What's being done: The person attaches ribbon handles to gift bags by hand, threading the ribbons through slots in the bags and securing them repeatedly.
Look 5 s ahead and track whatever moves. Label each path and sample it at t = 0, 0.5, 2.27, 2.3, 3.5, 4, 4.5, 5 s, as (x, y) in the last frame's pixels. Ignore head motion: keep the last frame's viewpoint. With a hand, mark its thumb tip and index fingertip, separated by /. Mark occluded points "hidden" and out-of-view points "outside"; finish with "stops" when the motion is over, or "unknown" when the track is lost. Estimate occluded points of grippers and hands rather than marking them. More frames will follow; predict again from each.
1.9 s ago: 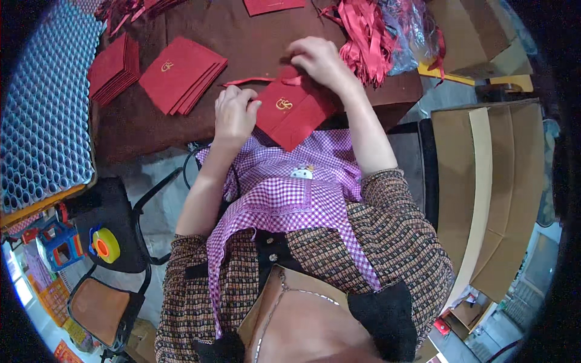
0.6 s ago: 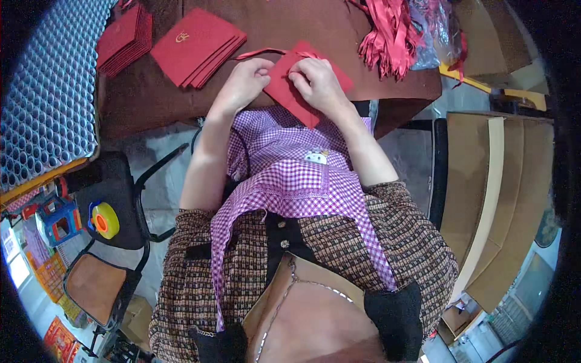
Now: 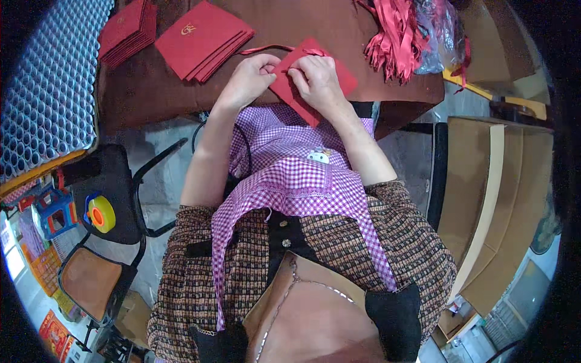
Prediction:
red gift bag with gold logo: (313, 80) (314, 80) (312, 91) (312, 91) (308, 101) (317, 100) (314, 108) (310, 104)
red satin ribbon: (312, 53) (311, 54) (299, 82) (299, 82) (300, 88) (317, 75) (321, 80) (313, 73)
left hand: (276, 76)/(279, 64) (274, 76)/(277, 65) (282, 74)/(288, 63) (284, 72)/(290, 62) (281, 62)/(285, 63) (259, 49)/(264, 48) (298, 89)/(306, 84) (290, 82)/(298, 74)
right hand: (291, 73)/(297, 70) (288, 75)/(294, 73) (309, 67)/(307, 63) (310, 67)/(308, 63) (324, 89)/(315, 86) (329, 74)/(326, 69) (312, 50)/(313, 57) (330, 59)/(332, 62)

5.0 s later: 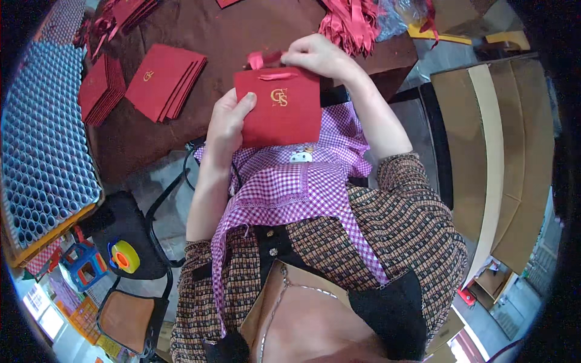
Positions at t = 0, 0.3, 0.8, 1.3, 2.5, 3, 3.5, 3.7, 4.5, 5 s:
red gift bag with gold logo: (280, 107) (262, 96) (259, 77) (261, 80) (266, 88) (266, 89) (266, 89) (266, 89) (266, 91) (269, 94)
red satin ribbon: (276, 76) (254, 64) (209, 56) (220, 69) (201, 101) stops
red satin ribbon: hidden hidden hidden (358, 26) (305, 60) (300, 56) (299, 55) (298, 56) (292, 59) (261, 67)
left hand: (252, 93)/(260, 83) (235, 85)/(241, 74) (224, 69)/(219, 61) (229, 75)/(226, 72) (241, 78)/(239, 66) (242, 77)/(239, 65) (242, 77)/(238, 66) (243, 77)/(239, 66) (241, 79)/(237, 65) (244, 75)/(245, 63)
right hand: (286, 58)/(292, 59) (293, 62)/(293, 44) (289, 107)/(276, 85) (370, 49)/(364, 40) (254, 60)/(251, 55) (252, 62)/(251, 57) (248, 61)/(251, 57) (247, 63)/(250, 59) (243, 70)/(245, 66) (255, 57)/(248, 54)

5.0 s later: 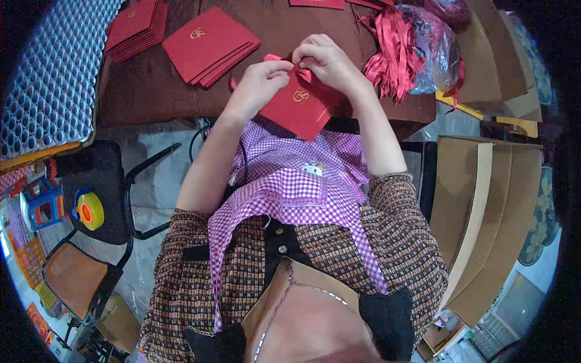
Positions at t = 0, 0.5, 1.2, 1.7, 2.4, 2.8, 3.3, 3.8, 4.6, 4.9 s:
red gift bag with gold logo: (301, 103) (302, 107) (308, 111) (309, 112) (305, 109) (311, 96) (313, 90) stops
red satin ribbon: (233, 83) (233, 88) (259, 99) (267, 96) (234, 81) stops
red satin ribbon: (304, 74) (302, 81) (286, 69) (296, 72) (310, 91) (321, 73) (314, 67) stops
left hand: (286, 75)/(290, 65) (287, 76)/(288, 72) (245, 56)/(251, 57) (277, 94)/(269, 90) (271, 96)/(268, 94) (277, 88)/(271, 87) (277, 78)/(275, 74) (276, 90)/(277, 79) stops
right hand: (303, 63)/(299, 58) (300, 70)/(299, 67) (310, 72)/(308, 68) (308, 72)/(305, 66) (351, 78)/(358, 82) (364, 63)/(364, 61) (297, 92)/(299, 86) stops

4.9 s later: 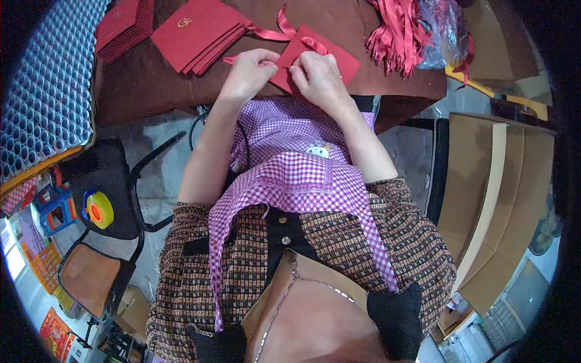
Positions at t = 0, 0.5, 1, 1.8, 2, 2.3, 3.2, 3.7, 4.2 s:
red gift bag with gold logo: (315, 66) (318, 64) (322, 63) (319, 86) (317, 89) (317, 98) (325, 89) (310, 91) (310, 98)
red satin ribbon: (229, 60) (232, 60) (235, 60) (244, 60) (241, 62) (257, 57) (309, 46) (287, 45) (285, 49)
red satin ribbon: (313, 44) (316, 43) (316, 44) (295, 31) (310, 84) (315, 94) (327, 67) (316, 68) (315, 69)
left hand: (275, 67)/(278, 58) (277, 64)/(278, 56) (279, 64)/(281, 55) (287, 67)/(291, 60) (289, 70)/(293, 64) (290, 79)/(294, 75) (283, 69)/(281, 60) (285, 73)/(297, 68) (286, 77)/(297, 70)
right hand: (292, 69)/(300, 68) (293, 69)/(301, 69) (295, 67)/(301, 66) (311, 60)/(303, 53) (313, 64)/(309, 62) (310, 74)/(310, 71) (333, 64)/(330, 58) (333, 46)/(336, 46) (352, 40)/(352, 42)

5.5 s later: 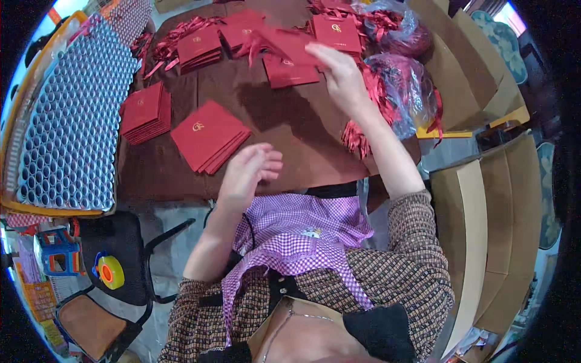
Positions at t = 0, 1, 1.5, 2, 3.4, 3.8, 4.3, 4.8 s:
red gift bag with gold logo: (290, 45) (286, 58) (303, 17) (284, 62) (291, 99) (289, 117) stops
red satin ribbon: (255, 42) (285, 42) (277, 12) (265, 58) (281, 80) stops
red gift bag with ribbon handles: (291, 72) (291, 72) (292, 60) (297, 90) hidden hidden hidden hidden
left hand: (262, 151)/(270, 147) (281, 104)/(279, 88) (277, 83)/(277, 77) (278, 119)/(278, 113) (277, 299)/(309, 280) (287, 296)/(297, 287) (295, 321)/(301, 310) (287, 336)/(308, 323)
right hand: (326, 68)/(312, 51) (304, 61)/(293, 53) (318, 22)/(318, 14) (299, 58)/(288, 49) (304, 122)/(296, 101) (365, 274)/(347, 257) (380, 330)/(369, 342) (363, 318)/(348, 342)

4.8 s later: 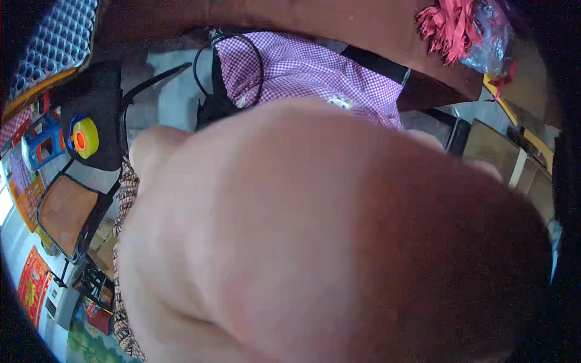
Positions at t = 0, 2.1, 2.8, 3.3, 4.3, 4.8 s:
red satin ribbon: hidden hidden hidden hidden (447, 25) (455, 41)
left hand: (325, 355)/(355, 301) (41, 277)/(41, 270) (34, 285)/(30, 272) (98, 13)/outside outside outside

